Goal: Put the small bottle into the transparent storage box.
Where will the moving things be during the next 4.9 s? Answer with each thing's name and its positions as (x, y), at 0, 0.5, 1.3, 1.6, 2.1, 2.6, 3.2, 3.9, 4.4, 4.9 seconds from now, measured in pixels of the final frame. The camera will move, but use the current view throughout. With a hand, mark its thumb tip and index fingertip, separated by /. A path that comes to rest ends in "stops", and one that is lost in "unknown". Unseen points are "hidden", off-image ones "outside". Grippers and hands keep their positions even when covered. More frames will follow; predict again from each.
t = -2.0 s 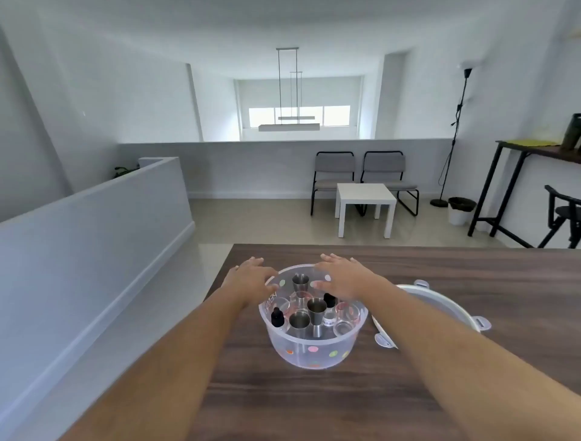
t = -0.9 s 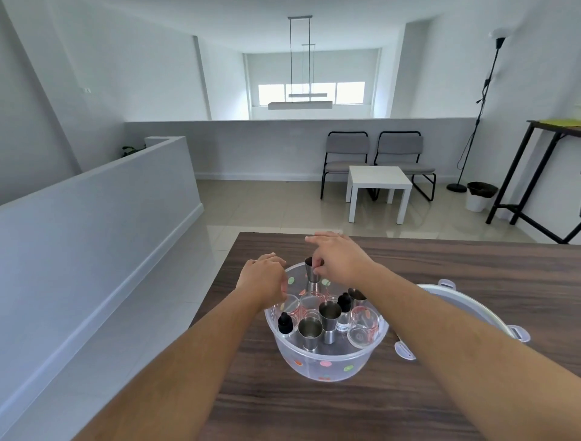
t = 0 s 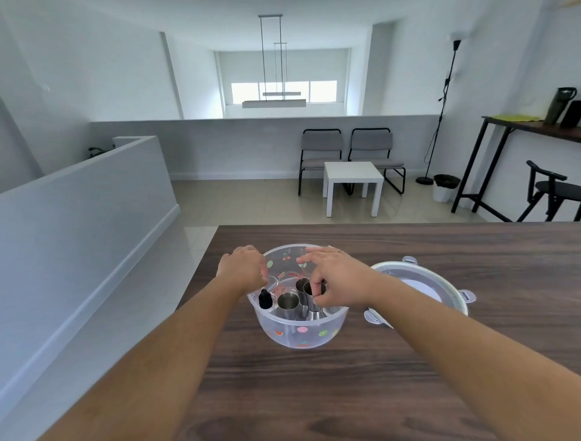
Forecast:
small clear bottle with black cap: (319, 286) (319, 286) (319, 286) (319, 286) (319, 286) (319, 286) (319, 283) (312, 282) (302, 308) (302, 311)
steel jigger: (303, 295) (303, 295) (303, 295) (303, 295) (303, 295) (303, 295) (306, 294) (297, 294) (294, 282) (304, 283)
measuring glass with red markings: (289, 283) (289, 283) (281, 282) (279, 277) stops
left hand: (268, 276)/(267, 269) (265, 284)/(266, 280) (266, 287)/(266, 284) (267, 288)/(267, 284) (265, 286)/(261, 284) (269, 285)/(259, 285) (307, 288)/(309, 280) (296, 283)/(297, 283) (296, 277)/(297, 277) (306, 276)/(306, 277)
right hand: (315, 298)/(318, 300) (300, 292)/(303, 291) (274, 269)/(276, 269) (277, 260)/(275, 260) (300, 270)/(313, 262) (289, 262)/(294, 264) (315, 269)/(310, 263) (307, 265)/(305, 264) (298, 289)/(297, 288) (333, 282)/(333, 283)

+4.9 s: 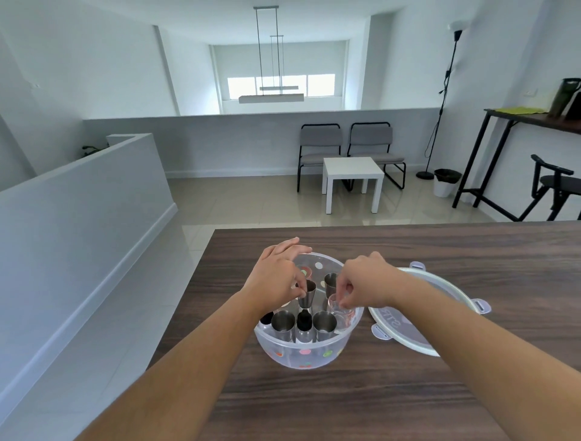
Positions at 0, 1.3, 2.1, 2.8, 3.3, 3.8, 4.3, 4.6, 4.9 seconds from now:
steel jigger: (324, 328) (324, 328) (324, 328) (324, 328) (324, 328) (326, 325) (315, 298) (312, 295) (312, 294)
steel jigger: (306, 296) (321, 277) stops
steel jigger: (332, 286) (332, 286) (332, 286) (332, 286) (334, 294) (341, 293) (345, 289) stops
measuring glass with red markings: (340, 312) (316, 302) (291, 298) (289, 296) (288, 306) hidden hidden hidden hidden
left hand: (308, 289)/(308, 291) (263, 289)/(265, 271) (272, 293)/(277, 279) (280, 291)/(281, 283) (304, 290)/(305, 283) (321, 328)/(328, 322) (317, 295)/(316, 293) (313, 290)/(313, 289) (314, 286)/(313, 287)
right hand: (338, 297)/(337, 298) (315, 297)/(312, 302) (296, 299)/(292, 292) (293, 301)/(289, 293) (337, 277)/(339, 276) (340, 279)/(339, 282) (344, 279)/(344, 287) (341, 279)/(340, 287) (339, 280)/(337, 286)

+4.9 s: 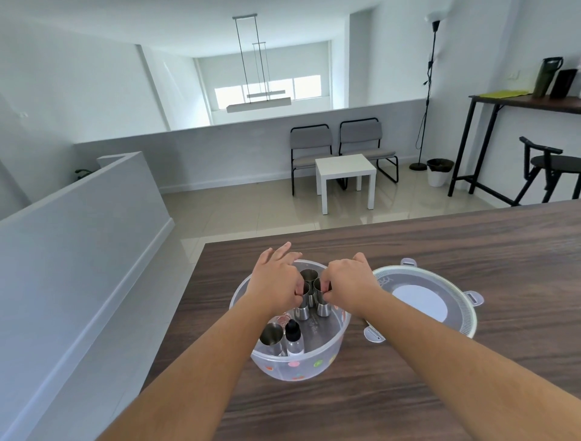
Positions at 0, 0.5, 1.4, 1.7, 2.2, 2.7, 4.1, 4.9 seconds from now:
small clear bottle with black cap: (294, 339) (294, 339) (294, 339) (294, 339) (294, 339) (307, 338) (312, 310) (312, 310)
steel jigger: (273, 340) (273, 340) (270, 341) (270, 334) (281, 325) (295, 325) (332, 315) (330, 317)
left hand: (302, 294)/(301, 295) (298, 290)/(298, 295) (257, 323)/(260, 312) (254, 323)/(256, 313) (268, 314)/(269, 301) (311, 332)/(306, 318) (316, 298)/(314, 287) (291, 289)/(295, 273)
right hand: (327, 286)/(325, 292) (329, 283)/(328, 291) (275, 336)/(272, 336) (276, 317)/(277, 325) (285, 309)/(287, 310) (301, 309)/(302, 311) (334, 302)/(336, 304) (318, 291)/(323, 298)

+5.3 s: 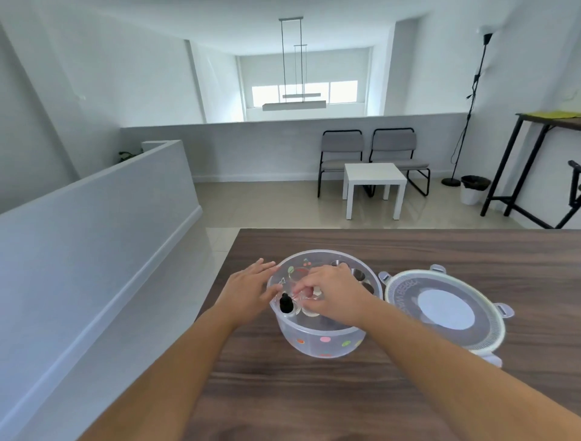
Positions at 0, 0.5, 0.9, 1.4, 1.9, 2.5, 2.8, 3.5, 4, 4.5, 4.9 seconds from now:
small clear bottle with black cap: (288, 310) (283, 310) (284, 308) (331, 314) (329, 302) stops
left hand: (280, 283)/(280, 262) (274, 283)/(278, 264) (272, 281)/(278, 264) (293, 288)/(286, 263) (303, 291)/(294, 259) (338, 288)/(335, 278) (338, 286)/(338, 275) (328, 281)/(332, 281) (326, 278)/(335, 270) (297, 294)/(297, 287) (294, 296)/(294, 292)
right hand: (297, 296)/(289, 291) (279, 303)/(280, 294) (277, 295)/(280, 293) (326, 296)/(327, 295) (327, 284)/(328, 277) (342, 275)/(340, 272) (341, 275)/(339, 268) (366, 287)/(369, 293) (356, 284)/(363, 289) (316, 287)/(316, 283) (314, 289)/(316, 290)

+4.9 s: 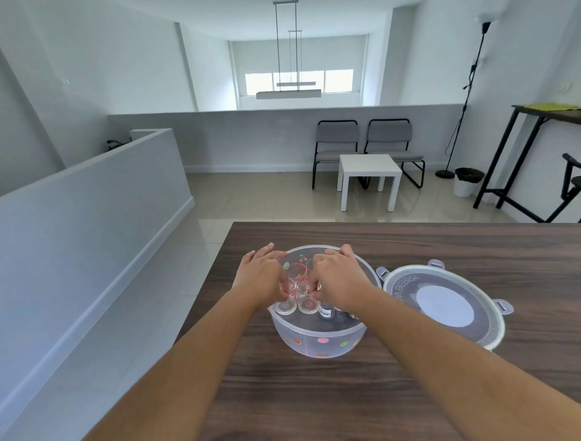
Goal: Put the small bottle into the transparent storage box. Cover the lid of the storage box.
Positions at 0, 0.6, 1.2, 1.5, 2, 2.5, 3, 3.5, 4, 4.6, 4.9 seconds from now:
round clip-on lid: (443, 306) (443, 306) (443, 306) (446, 314) (502, 279) (376, 238) (325, 273) (319, 282) stops
left hand: (290, 294)/(289, 290) (329, 259)/(331, 252) (442, 364)/(437, 317) (438, 359)/(436, 333) (465, 280)/(462, 280) (324, 246)/(326, 240) (286, 281)/(284, 291) (280, 281)/(269, 272) (284, 287)/(282, 268) (278, 294)/(275, 267) (275, 289)/(279, 262)
right hand: (311, 287)/(313, 288) (374, 250)/(375, 255) (477, 373)/(465, 341) (480, 356)/(469, 349) (543, 289)/(561, 252) (431, 246)/(457, 220) (364, 275)/(373, 251) (359, 281)/(368, 261) (355, 290)/(364, 265) (369, 286)/(379, 264) (359, 290)/(364, 264)

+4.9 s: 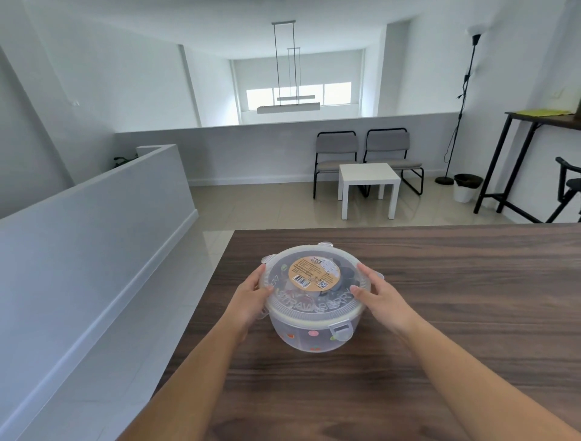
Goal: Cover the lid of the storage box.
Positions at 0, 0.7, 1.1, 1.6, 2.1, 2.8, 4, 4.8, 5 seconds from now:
transparent polka-dot storage box: (314, 304) (314, 304) (314, 304) (314, 304) (318, 302) (318, 303) (325, 303) (329, 295) (326, 297)
round clip-on lid: (314, 284) (316, 282) (320, 282) (320, 282) (317, 281) (318, 282) (325, 282) (329, 276) (326, 277)
left hand: (272, 288)/(275, 263) (300, 272)/(294, 253) (296, 274)/(289, 257) (305, 272)/(303, 253) (301, 306)/(299, 274) (290, 320)/(296, 288) (273, 294)/(295, 288) (273, 288)/(293, 278) (262, 299)/(295, 288)
right hand: (349, 287)/(355, 263) (319, 269)/(320, 250) (324, 262)/(323, 242) (329, 270)/(338, 248) (340, 282)/(330, 276) (358, 321)/(348, 290) (359, 326)/(347, 297) (357, 314)/(344, 288) (371, 305)/(352, 286)

